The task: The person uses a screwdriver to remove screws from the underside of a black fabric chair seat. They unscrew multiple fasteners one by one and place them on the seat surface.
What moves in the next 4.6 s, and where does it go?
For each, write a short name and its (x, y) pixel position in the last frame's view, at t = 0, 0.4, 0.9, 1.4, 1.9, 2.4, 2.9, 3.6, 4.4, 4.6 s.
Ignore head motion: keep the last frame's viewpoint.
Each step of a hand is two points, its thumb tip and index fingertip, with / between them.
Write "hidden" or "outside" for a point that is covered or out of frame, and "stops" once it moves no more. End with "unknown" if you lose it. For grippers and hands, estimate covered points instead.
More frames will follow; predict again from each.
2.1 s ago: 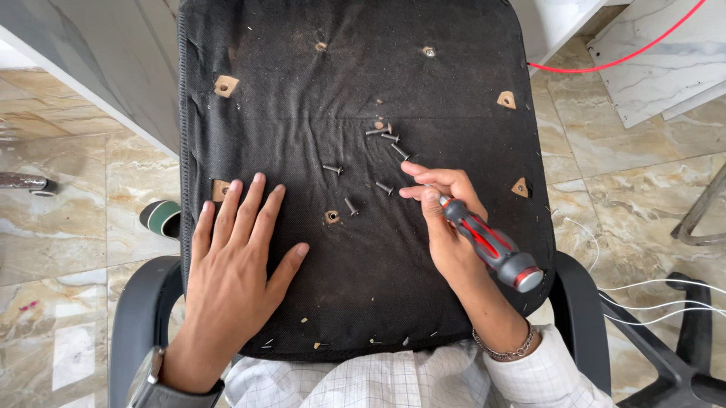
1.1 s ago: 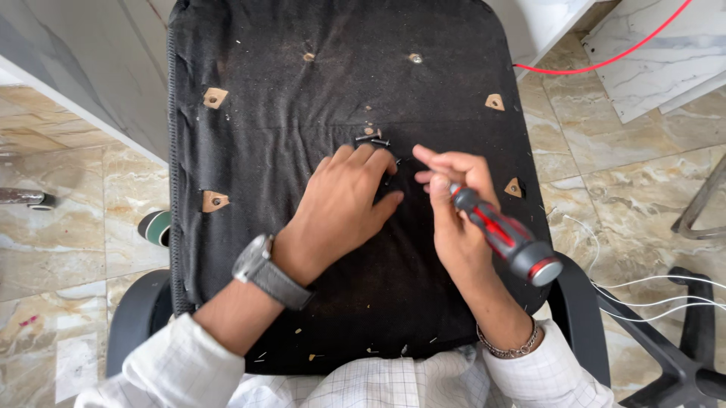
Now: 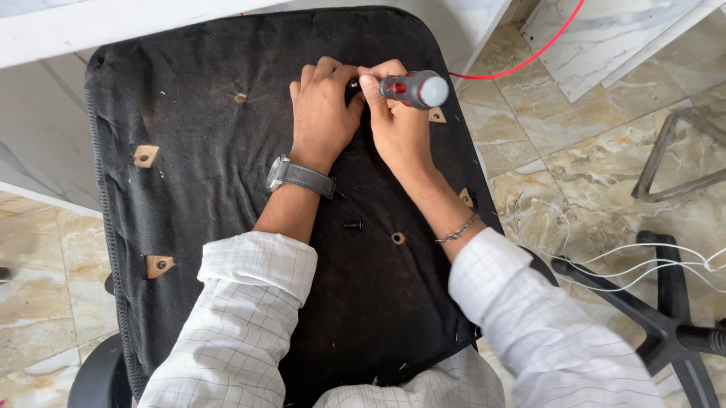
red and grey screwdriver: (405, 88) (434, 43) (433, 50) (409, 62) (405, 54) (401, 53) (398, 67) (383, 54) (430, 66) (459, 68)
left hand: (360, 97)/(358, 79) (356, 95)/(362, 82) (367, 97)/(363, 82) (363, 93)/(361, 89) (362, 92)/(360, 86) (362, 88)/(358, 91) (362, 89)/(362, 89) (362, 89)/(362, 91) (386, 121)/(385, 108) (385, 121)/(384, 114)
right hand: (362, 77)/(363, 82) (378, 69)/(373, 79) (380, 64)/(372, 76) (372, 80)/(374, 79) (365, 75)/(373, 82) (364, 74)/(376, 84) (365, 82)/(384, 77) (361, 73)/(377, 63) (403, 93)/(410, 92) (422, 91)/(433, 81)

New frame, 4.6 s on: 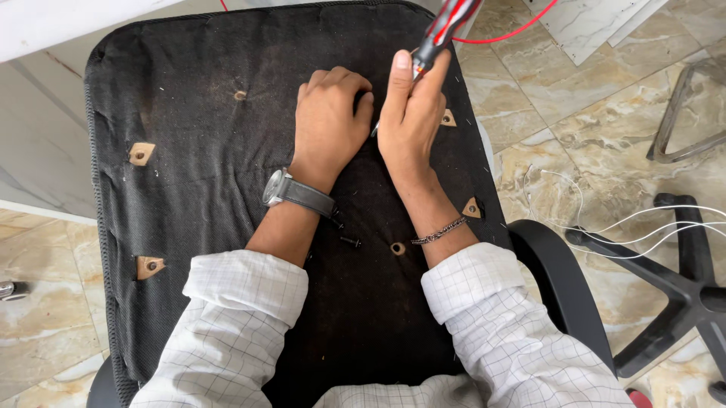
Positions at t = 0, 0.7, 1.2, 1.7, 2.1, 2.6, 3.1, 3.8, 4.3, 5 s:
red and grey screwdriver: (441, 32) (421, 50) (398, 41) (363, 13) (379, 26) (363, 15) (343, 16) (380, 25) (367, 24) (350, 18)
left hand: (366, 98)/(365, 91) (362, 98)/(357, 72) (364, 93)/(356, 84) (351, 69)/(346, 76) (347, 76)/(345, 82) (346, 75)/(345, 68) (343, 75)/(344, 73) (350, 81)/(347, 71) stops
right hand: (401, 61)/(414, 49) (373, 61)/(385, 56) (357, 65)/(369, 73) (336, 46)/(355, 50) (340, 55)/(356, 44) (348, 57)/(356, 62) (343, 61)/(351, 60) (349, 57)/(360, 65) (349, 58)/(359, 62) (344, 56)/(344, 56)

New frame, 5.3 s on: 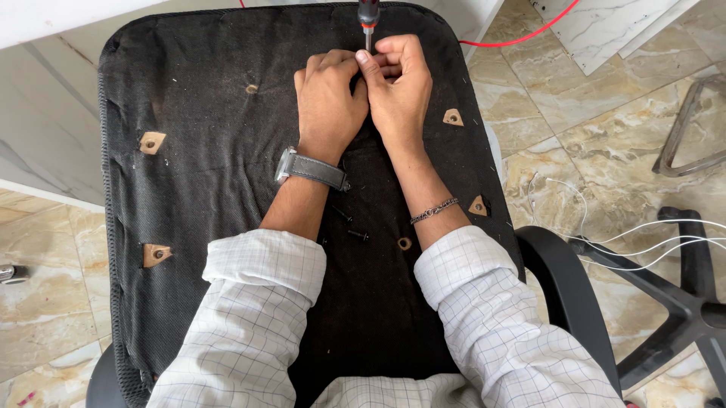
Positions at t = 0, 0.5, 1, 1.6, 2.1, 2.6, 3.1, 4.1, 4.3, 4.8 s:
red and grey screwdriver: (369, 12) (383, 8) (382, 12) (379, 17) (394, 18) (397, 10) (380, 7) (386, 14) (415, 12) (398, 5)
left hand: (363, 77)/(361, 68) (365, 74)/(362, 64) (368, 75)/(364, 68) (370, 66)/(370, 66) (375, 62)/(367, 61) (373, 63)/(371, 60) (366, 64)/(363, 65) (373, 68)/(376, 59) (377, 67)/(377, 62) (377, 63)/(379, 56)
right hand: (359, 52)/(374, 51) (366, 52)/(367, 49) (367, 50)/(367, 45) (364, 53)/(368, 52) (371, 49)/(371, 49) (369, 49)/(376, 55) (362, 50)/(374, 55) (364, 52)/(373, 57) (372, 49)/(382, 56) (375, 49)/(377, 47)

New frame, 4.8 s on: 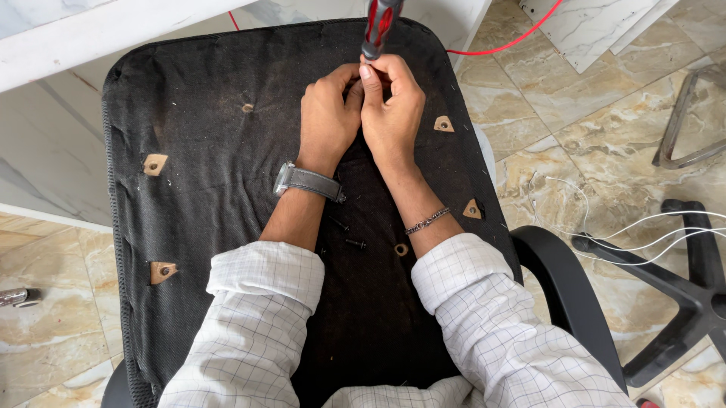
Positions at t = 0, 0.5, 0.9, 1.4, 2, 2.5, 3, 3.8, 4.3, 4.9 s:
red and grey screwdriver: (380, 25) (367, 28) (384, 33) (375, 29) (374, 31) (360, 36) (347, 38) (352, 39) (375, 41) (359, 43)
left hand: (364, 79)/(366, 72) (360, 80)/(361, 79) (362, 83)/(363, 77) (360, 80)/(356, 79) (361, 80)/(357, 84) (357, 81)/(356, 85) (356, 78)/(353, 82) (354, 81)/(354, 71) (361, 80)/(359, 82) (355, 80)/(353, 85)

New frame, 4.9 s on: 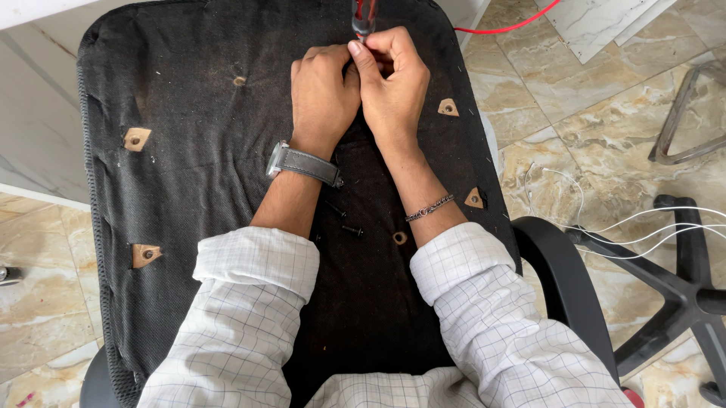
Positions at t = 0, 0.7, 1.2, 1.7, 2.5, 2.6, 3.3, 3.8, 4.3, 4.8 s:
red and grey screwdriver: (364, 15) (376, 13) (372, 10) (362, 8) (370, 8) (372, 9) (371, 10) (373, 12) (374, 13) (392, 14)
right hand: (353, 43)/(360, 48) (355, 41)/(360, 48) (354, 39)/(356, 44) (353, 37)/(350, 31) (358, 37)/(359, 30) (359, 37)/(359, 29) (358, 39)/(357, 36) (352, 42)/(352, 38) (361, 36)/(357, 23) (365, 39)/(367, 32)

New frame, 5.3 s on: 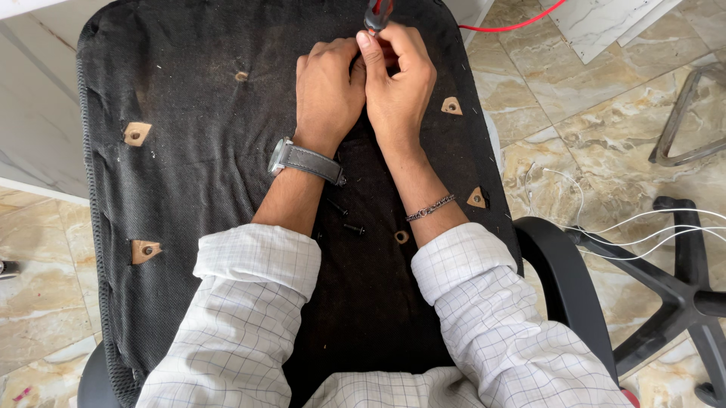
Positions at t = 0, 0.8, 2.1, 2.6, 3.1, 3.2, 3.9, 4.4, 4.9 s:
red and grey screwdriver: (378, 14) (387, 12) (387, 14) (402, 13) (386, 8) (384, 9) (382, 10) (377, 11) (383, 12)
right hand: (362, 35)/(365, 32) (365, 37)/(370, 41) (362, 36)/(368, 42) (369, 33)/(380, 48) (367, 37)/(374, 27) (367, 36)/(380, 37) (362, 36)/(371, 44) (363, 37)/(371, 34) (371, 36)/(366, 30)

